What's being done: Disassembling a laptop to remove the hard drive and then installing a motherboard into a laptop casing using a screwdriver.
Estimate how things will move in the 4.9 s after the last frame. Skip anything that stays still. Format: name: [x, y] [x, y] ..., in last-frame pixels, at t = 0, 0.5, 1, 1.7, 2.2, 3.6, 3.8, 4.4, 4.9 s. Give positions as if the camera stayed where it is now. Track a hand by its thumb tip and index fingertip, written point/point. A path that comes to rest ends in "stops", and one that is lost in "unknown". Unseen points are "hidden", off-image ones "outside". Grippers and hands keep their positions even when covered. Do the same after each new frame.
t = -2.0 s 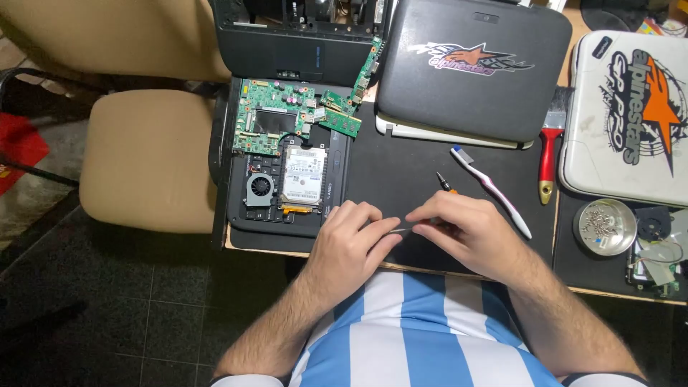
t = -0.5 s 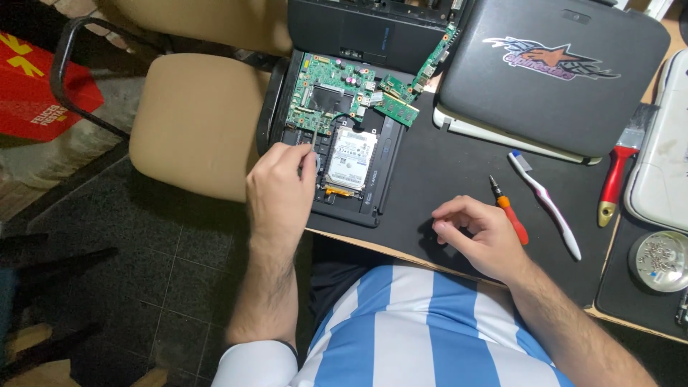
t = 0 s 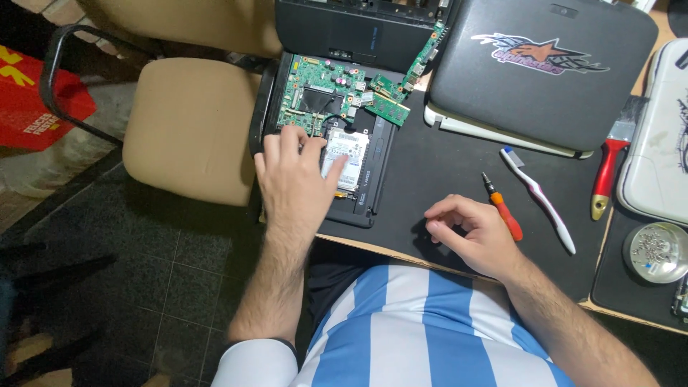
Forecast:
hard drive with white label: [345, 159] [347, 158] [383, 181] [458, 218] [464, 237] [453, 224] [449, 223] [453, 225] [454, 237]
white and pink toothbrush: [540, 198] [540, 198] [540, 198] [540, 198] [540, 198] [536, 191] [533, 193] [591, 211] [541, 189]
left hand: [342, 158]/[322, 146] [362, 170]/[323, 140] [366, 176]/[358, 147] [424, 214]/[428, 213] [449, 235]/[467, 227] [460, 261]/[461, 185] [452, 256]/[462, 187] [457, 256]/[469, 187] [457, 282]/[470, 207]
right hand: [432, 226]/[424, 216] [429, 226]/[421, 217] [429, 226]/[420, 209] [472, 219]/[483, 168] [502, 219]/[455, 208] [541, 201]/[547, 187] [535, 202]/[532, 189] [616, 216]/[648, 202] [516, 198]/[521, 172]

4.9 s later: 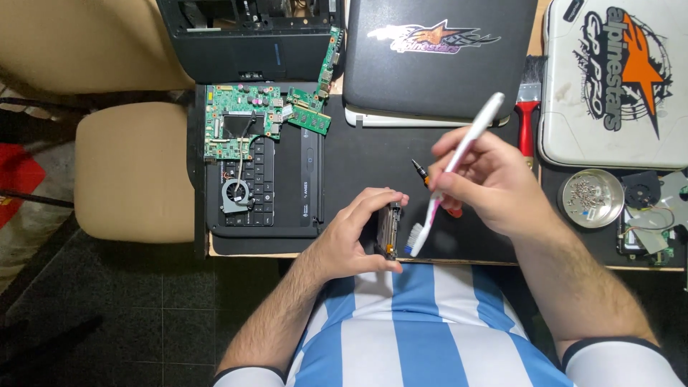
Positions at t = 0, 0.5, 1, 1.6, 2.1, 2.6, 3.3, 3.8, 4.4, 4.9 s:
white and pink toothbrush: [454, 167] [408, 173] [408, 165] [412, 165] [421, 149] [408, 177] [411, 159] [407, 182] [413, 177] [462, 145]
right hand: [435, 179]/[437, 153] [394, 177]/[390, 150] [395, 170]/[393, 143] [397, 167]/[397, 145] [407, 148]/[410, 129] [393, 180]/[394, 158] [397, 163]/[399, 140] [390, 190]/[392, 165] [391, 186]/[394, 159] [439, 156]/[444, 112]

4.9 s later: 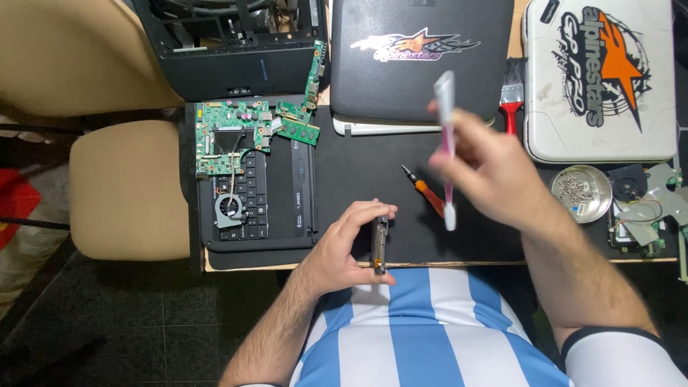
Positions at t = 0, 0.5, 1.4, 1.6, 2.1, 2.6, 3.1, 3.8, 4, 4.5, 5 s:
white and pink toothbrush: [447, 154] [449, 160] [455, 170] stops
red-handled paintbrush: [511, 113] [511, 113] [511, 113] [509, 115] [546, 126] [472, 236] [443, 262] [445, 232] [451, 262] [462, 239] [452, 220]
right hand: [428, 163]/[430, 120] [444, 178]/[443, 154] [487, 158]/[526, 149] [490, 157]/[521, 143] [568, 141]/[561, 125] [506, 225]/[530, 199] [440, 271]/[457, 270] [430, 236]/[452, 223] [436, 272]/[454, 254] [474, 249]/[481, 219] [446, 230]/[466, 212]

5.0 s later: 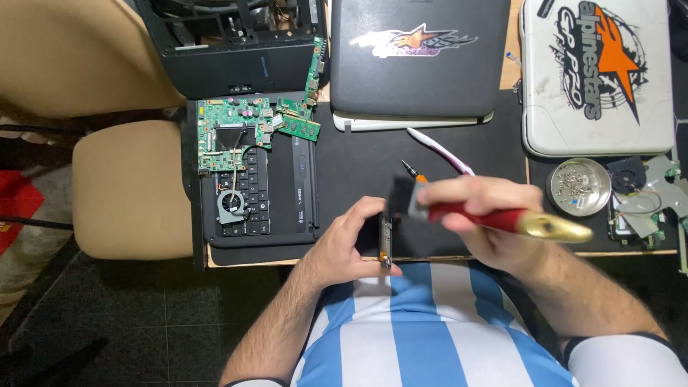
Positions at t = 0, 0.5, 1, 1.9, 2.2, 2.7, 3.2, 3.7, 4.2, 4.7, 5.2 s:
hard drive with white label: [386, 239] [385, 241] [389, 236] [393, 231] [369, 222] [286, 193] [274, 187] [268, 192] stops
red-handled paintbrush: [451, 209] [446, 217] [536, 115] [510, 108] stops
left hand: [401, 274]/[394, 207] [402, 273]/[394, 205] [404, 273]/[396, 202] [417, 248]/[395, 196] [374, 242]/[350, 186] [301, 198]/[259, 164] [293, 189]/[252, 161] [349, 191]/[352, 207] [485, 306]/[460, 193] [506, 282]/[497, 177] [517, 294]/[501, 287]
right hand: [446, 220]/[466, 201] [435, 227]/[452, 209] [502, 151]/[508, 132] [393, 250]/[392, 213] [378, 224]/[365, 199] [362, 256]/[341, 223] [364, 253]/[366, 261] [386, 248]/[351, 208] [564, 246]/[478, 109] [568, 223]/[487, 131] [502, 213]/[453, 187]

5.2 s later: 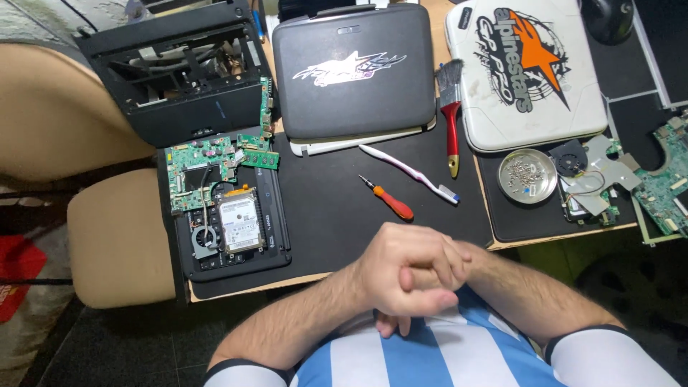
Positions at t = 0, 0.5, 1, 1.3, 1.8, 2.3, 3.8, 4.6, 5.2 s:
white and pink toothbrush: [410, 172] [410, 172] [410, 172] [410, 172] [410, 172] [410, 172] hidden [394, 181] [499, 105]
white laptop casing with Alpinestars sticker: [525, 68] [525, 68] [525, 68] [525, 68] [525, 68] [503, 77] [437, 219] [286, 253] [345, 232]
orange-handled screwdriver: [388, 199] [388, 199] [388, 199] [388, 199] [388, 199] [388, 199] hidden hidden [490, 117]
left hand: [456, 290]/[445, 286] [400, 245]/[446, 217] [431, 282]/[416, 303] [428, 287]/[414, 300] [454, 185]/[445, 215] [501, 147]/[470, 116] [337, 204]/[349, 185] [216, 294]/[216, 252] [281, 267]/[283, 228]
right hand: [416, 218]/[386, 198] [420, 221]/[393, 244] [423, 226]/[361, 275] [427, 237]/[370, 261] [454, 202]/[434, 169] [595, 72]/[606, 51] [530, 157]/[485, 133] [389, 209]/[392, 195] [487, 126]/[501, 111]

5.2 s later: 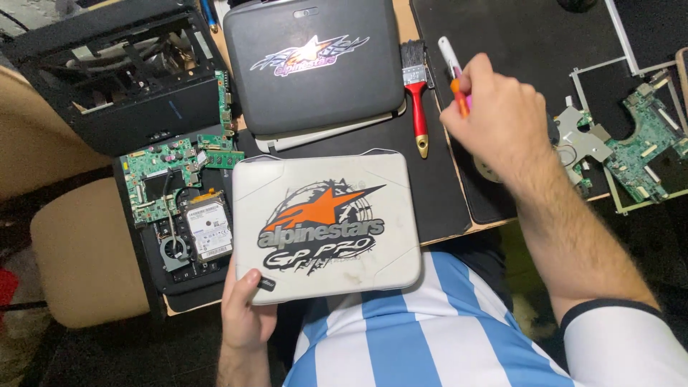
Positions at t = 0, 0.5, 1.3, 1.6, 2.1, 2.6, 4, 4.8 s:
white and pink toothbrush: [462, 86] [462, 62] [484, 70] stops
red-handled paintbrush: [416, 94] [416, 94] [421, 86] [455, 56] stops
white laptop casing with Alpinestars sticker: [326, 226] [344, 211] [351, 213] [356, 205] [360, 203] [363, 200] [349, 160] [352, 153]
orange-handled screwdriver: [460, 97] [450, 57] [431, 93] [462, 63] [477, 210] [479, 218] [458, 210] [453, 118]
left hand: [256, 271]/[257, 229] [295, 254]/[268, 224] [328, 288]/[279, 218] [338, 282]/[285, 215] [351, 274]/[356, 222] [347, 276]/[339, 233] [262, 28]/outside [346, 267]/[325, 274]
right hand: [459, 107]/[471, 89] [455, 70]/[470, 57] [428, 110]/[435, 83] [440, 83]/[465, 60] [447, 224]/[466, 217] [438, 247]/[468, 227] [433, 253]/[453, 217] [445, 124]/[457, 80]

